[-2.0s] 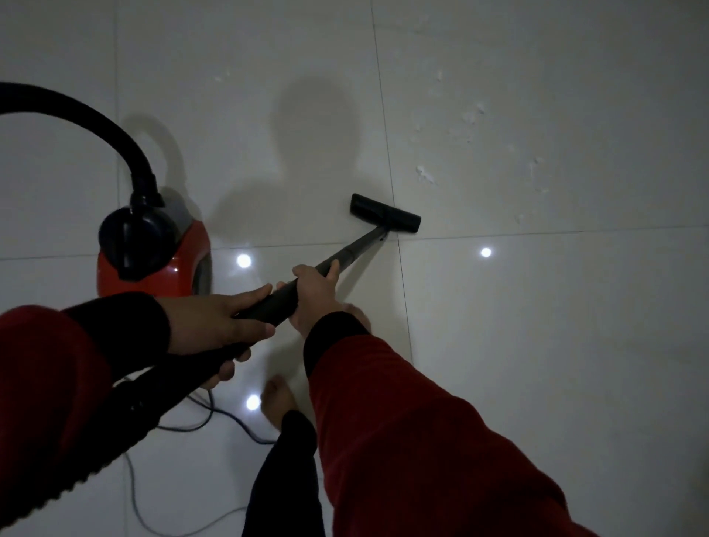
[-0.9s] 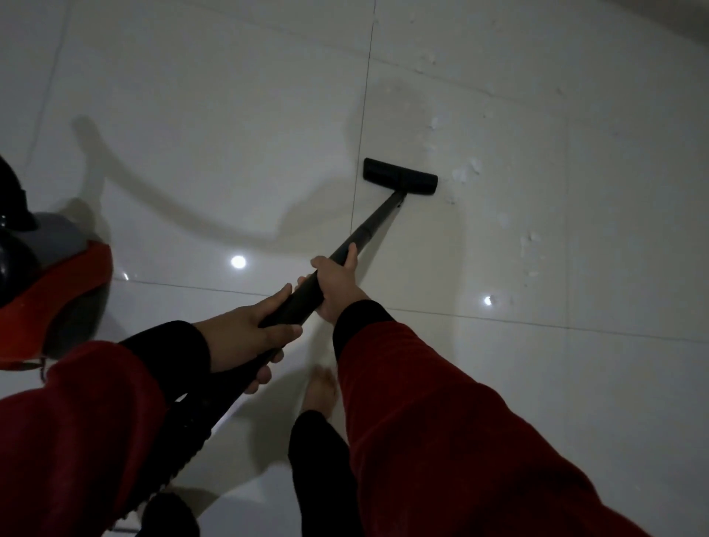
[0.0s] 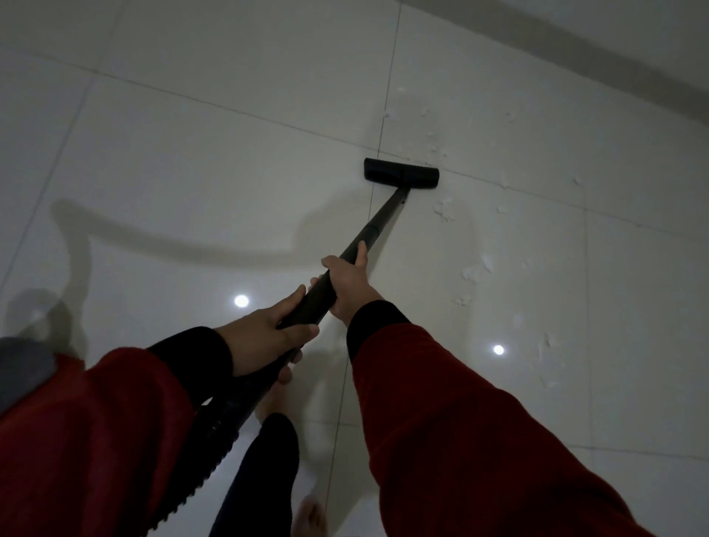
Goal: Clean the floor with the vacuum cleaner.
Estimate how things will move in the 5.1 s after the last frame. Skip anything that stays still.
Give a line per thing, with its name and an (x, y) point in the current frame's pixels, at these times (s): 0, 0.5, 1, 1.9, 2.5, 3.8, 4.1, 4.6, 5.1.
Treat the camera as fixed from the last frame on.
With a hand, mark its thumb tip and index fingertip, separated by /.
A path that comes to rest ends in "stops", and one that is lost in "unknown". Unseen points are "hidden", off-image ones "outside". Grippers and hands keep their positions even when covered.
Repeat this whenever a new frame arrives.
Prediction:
black vacuum wand with floor nozzle: (348, 257) (348, 165) (371, 92) outside outside (490, 28) (477, 64) (475, 123) (482, 208)
left hand: (319, 325)/(311, 278) (311, 205)/(309, 173) (346, 119)/(341, 99) outside outside (482, 25)/(466, 24) (466, 66)/(452, 60) (468, 141)/(449, 124) (482, 252)/(456, 221)
right hand: (320, 264)/(357, 244) (320, 175)/(356, 167) (346, 106)/(376, 102) outside outside (458, 48)/(479, 51) (450, 79)/(464, 80) (444, 143)/(466, 137) (448, 225)/(467, 209)

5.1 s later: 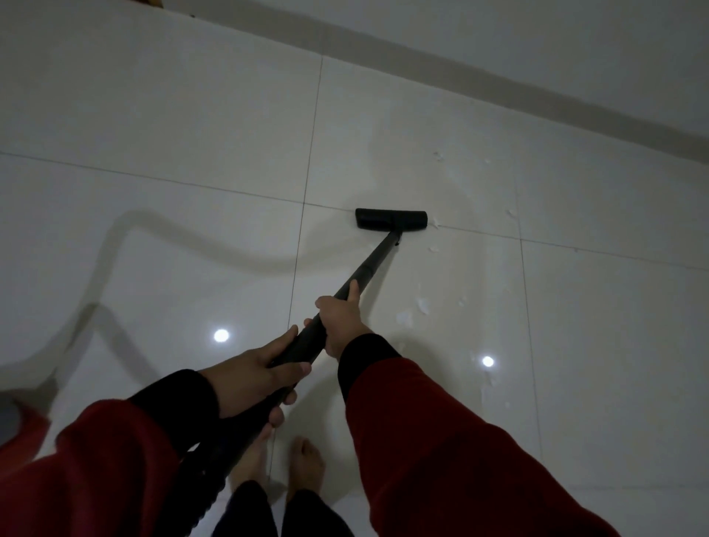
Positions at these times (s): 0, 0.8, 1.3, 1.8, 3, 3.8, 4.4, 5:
black vacuum wand with floor nozzle: (341, 295) (309, 440) outside outside outside outside outside (387, 436)
left hand: (310, 362)/(303, 317) outside/(261, 482) outside outside outside outside outside outside/(348, 464)
right hand: (316, 309)/(347, 283) (285, 443)/(330, 401) (301, 536)/(348, 479) outside outside outside outside (359, 432)/(395, 403)

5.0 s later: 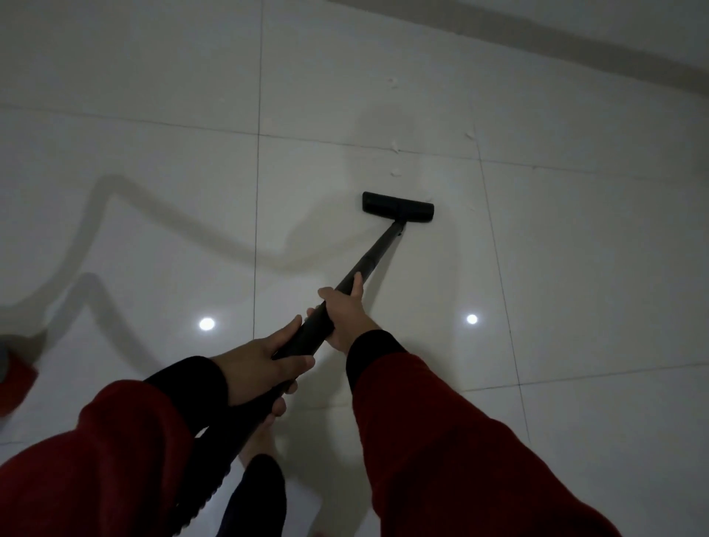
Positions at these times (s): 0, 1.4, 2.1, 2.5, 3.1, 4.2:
black vacuum wand with floor nozzle: (343, 287) (366, 38) outside outside outside (452, 65)
left hand: (315, 357)/(305, 308) (352, 50)/(339, 43) outside outside outside (447, 69)/(431, 66)
right hand: (319, 294)/(355, 274) (344, 55)/(367, 53) outside outside outside (432, 87)/(449, 82)

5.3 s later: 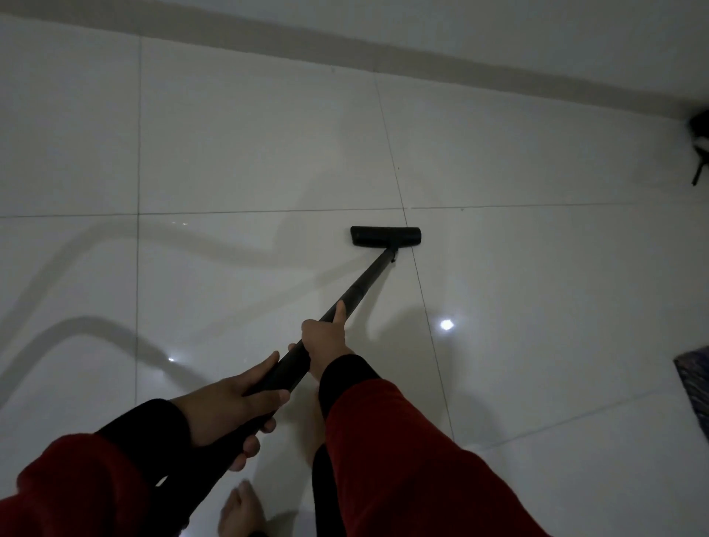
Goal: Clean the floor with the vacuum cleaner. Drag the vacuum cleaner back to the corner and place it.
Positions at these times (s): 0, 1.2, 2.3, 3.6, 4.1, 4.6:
black vacuum wand with floor nozzle: (330, 317) outside outside outside outside outside
left hand: (289, 388)/(287, 343) outside unknown
right hand: (306, 326)/(330, 298) outside outside outside outside outside

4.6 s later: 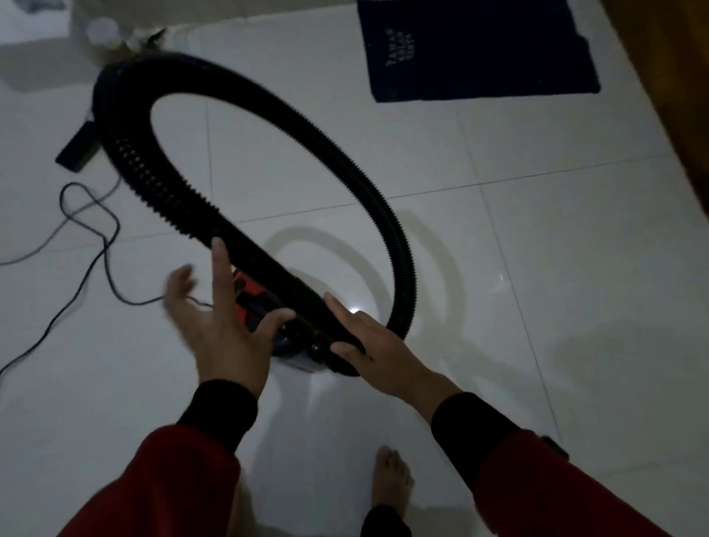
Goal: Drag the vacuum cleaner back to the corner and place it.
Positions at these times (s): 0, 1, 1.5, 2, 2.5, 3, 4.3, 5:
black vacuum wand with floor nozzle: (366, 350) (291, 319) (296, 308) (302, 312) (302, 322) (297, 334) outside outside
red and black vacuum cleaner canister: (277, 327) (277, 327) (277, 327) (277, 327) (255, 312) (254, 327) (300, 49) outside
left hand: (289, 306)/(226, 231) (230, 317)/(220, 288) (251, 320)/(232, 284) (252, 320)/(233, 286) (255, 308)/(237, 281) (247, 310)/(231, 290) outside outside
right hand: (332, 339)/(331, 283) (263, 305)/(265, 276) (270, 315)/(278, 285) (274, 321)/(279, 300) (279, 332)/(279, 293) (280, 332)/(263, 315) (336, 10)/outside outside

